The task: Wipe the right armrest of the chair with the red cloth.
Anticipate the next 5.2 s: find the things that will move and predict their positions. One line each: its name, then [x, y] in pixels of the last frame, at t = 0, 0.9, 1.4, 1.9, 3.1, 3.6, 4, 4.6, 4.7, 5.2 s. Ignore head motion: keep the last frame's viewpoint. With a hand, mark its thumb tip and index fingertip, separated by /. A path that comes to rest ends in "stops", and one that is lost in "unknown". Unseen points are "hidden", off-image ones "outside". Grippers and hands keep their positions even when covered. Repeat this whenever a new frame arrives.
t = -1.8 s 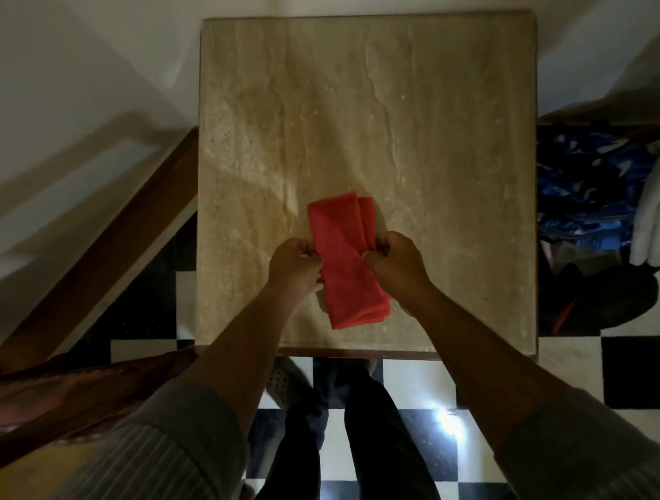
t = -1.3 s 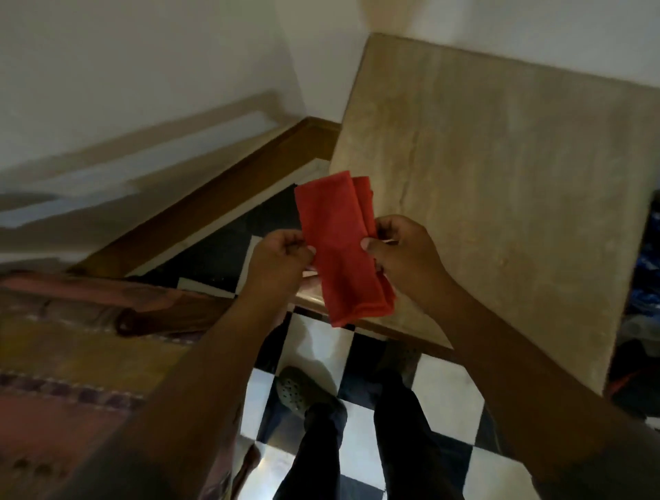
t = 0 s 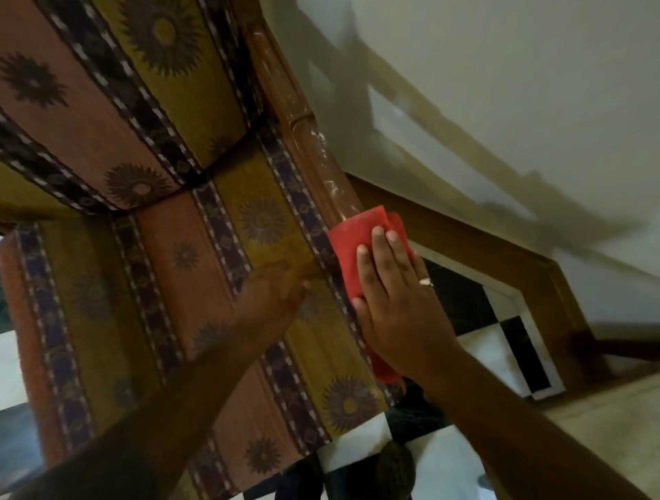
folded red cloth: [378, 289] [352, 248] [346, 237] [322, 212] [284, 126] [276, 100] [273, 86] [276, 87] [278, 90] [279, 99]
left hand: [307, 284]/[299, 273] [290, 282]/[274, 234] [289, 283]/[280, 225] [286, 265]/[284, 208] [284, 245]/[265, 202] [271, 250]/[265, 199] [261, 249]/[261, 197] [262, 248]/[261, 197] [261, 248]/[261, 197] [262, 247]/[259, 191]
right hand: [355, 297]/[367, 248] [330, 240]/[328, 203] [328, 226]/[337, 180] [311, 190]/[327, 147] [273, 104]/[286, 67] [257, 70]/[267, 29] [242, 65]/[243, 26] [246, 71]/[243, 22] [252, 79]/[249, 30] [256, 87]/[257, 35]

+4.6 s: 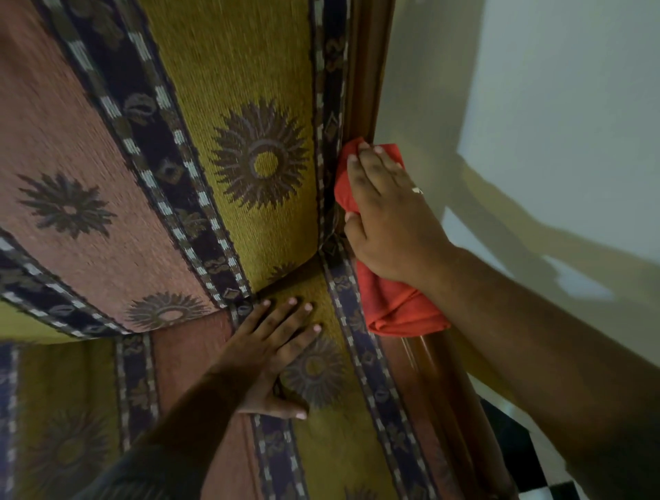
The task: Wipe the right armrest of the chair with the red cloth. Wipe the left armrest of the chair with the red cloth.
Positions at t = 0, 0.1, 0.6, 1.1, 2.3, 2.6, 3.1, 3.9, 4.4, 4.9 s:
folded red cloth: [387, 241] [391, 248] [391, 258] [414, 324] [439, 382] outside [472, 456] [438, 373] [469, 460] [486, 492]
left hand: [311, 415]/[313, 327] [309, 416]/[313, 327] [310, 412]/[313, 321] [321, 410]/[312, 321] [332, 425]/[327, 336] [331, 433]/[329, 346] [332, 442]/[325, 349] [343, 481]/[338, 380] [342, 476]/[336, 377] [424, 466]/[437, 477]
right hand: [347, 209]/[355, 152] [353, 220]/[361, 163] [356, 231]/[370, 172] [375, 313]/[385, 248] [389, 358]/[410, 287] [443, 471]/[452, 393] [432, 424]/[443, 354] [407, 322]/[425, 263] [434, 426]/[434, 356] [543, 437]/[530, 403]

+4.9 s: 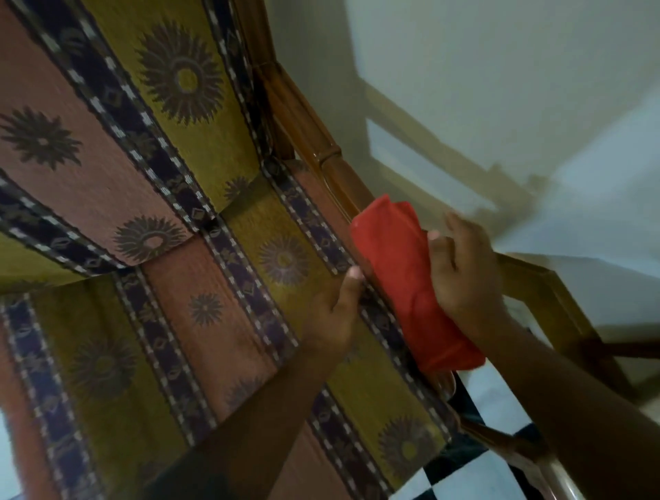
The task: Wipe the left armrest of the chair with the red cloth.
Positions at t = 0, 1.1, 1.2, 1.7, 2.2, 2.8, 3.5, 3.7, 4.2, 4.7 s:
folded red cloth: [412, 286] outside outside outside outside outside outside outside outside outside
left hand: [358, 266]/[376, 283] outside outside outside outside outside outside outside outside outside
right hand: [434, 229]/[433, 222] outside outside outside/[90, 448] [131, 486]/[108, 422] [128, 485]/[107, 419] [132, 481]/[118, 408] [132, 482]/[119, 410] [135, 479]/[126, 408] [133, 480]/[129, 409]

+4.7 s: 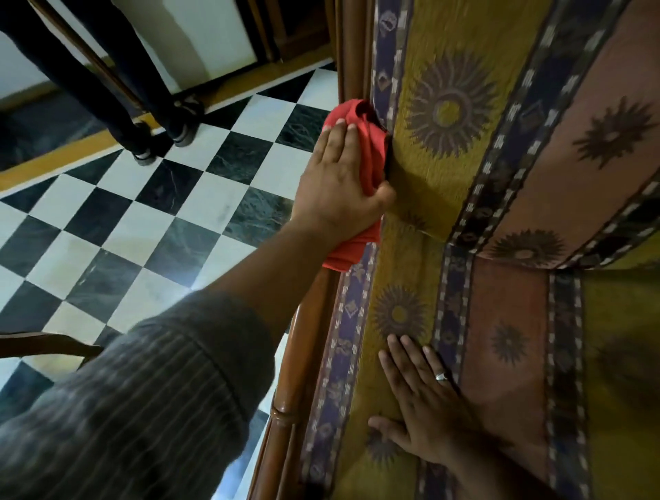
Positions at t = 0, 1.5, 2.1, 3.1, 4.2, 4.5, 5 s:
folded red cloth: [353, 186] [347, 202] [323, 312] [347, 189] [345, 225] [320, 321] [293, 431]
left hand: [388, 180]/[348, 121] [371, 211]/[362, 146] [356, 306]/[344, 238] [388, 202]/[371, 121] [375, 230]/[355, 157] [358, 327]/[341, 253] [270, 416]/[270, 402]
right hand: [371, 418]/[386, 354] [372, 358]/[376, 291] [369, 361]/[376, 295] [370, 361]/[375, 293] [370, 360]/[377, 293] [368, 357]/[377, 297] [286, 409]/[324, 390]

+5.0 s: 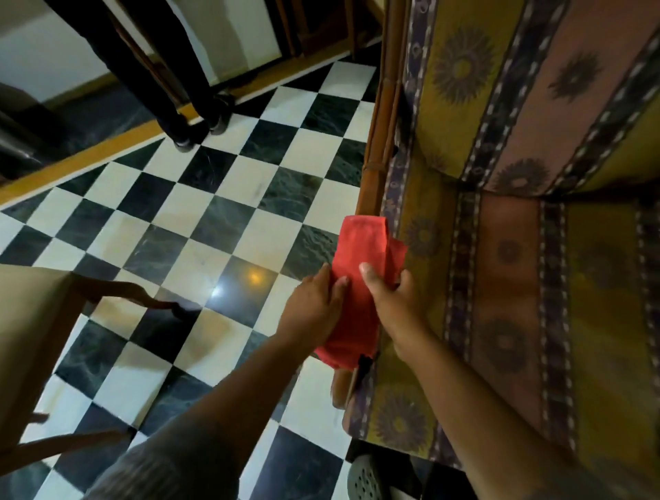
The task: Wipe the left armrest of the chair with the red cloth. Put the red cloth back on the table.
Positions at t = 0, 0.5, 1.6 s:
folded red cloth: [359, 290] [454, 323] outside
left hand: [344, 277]/[339, 278] [437, 291]/[437, 299] outside
right hand: [359, 263]/[377, 271] [483, 299]/[482, 297] outside

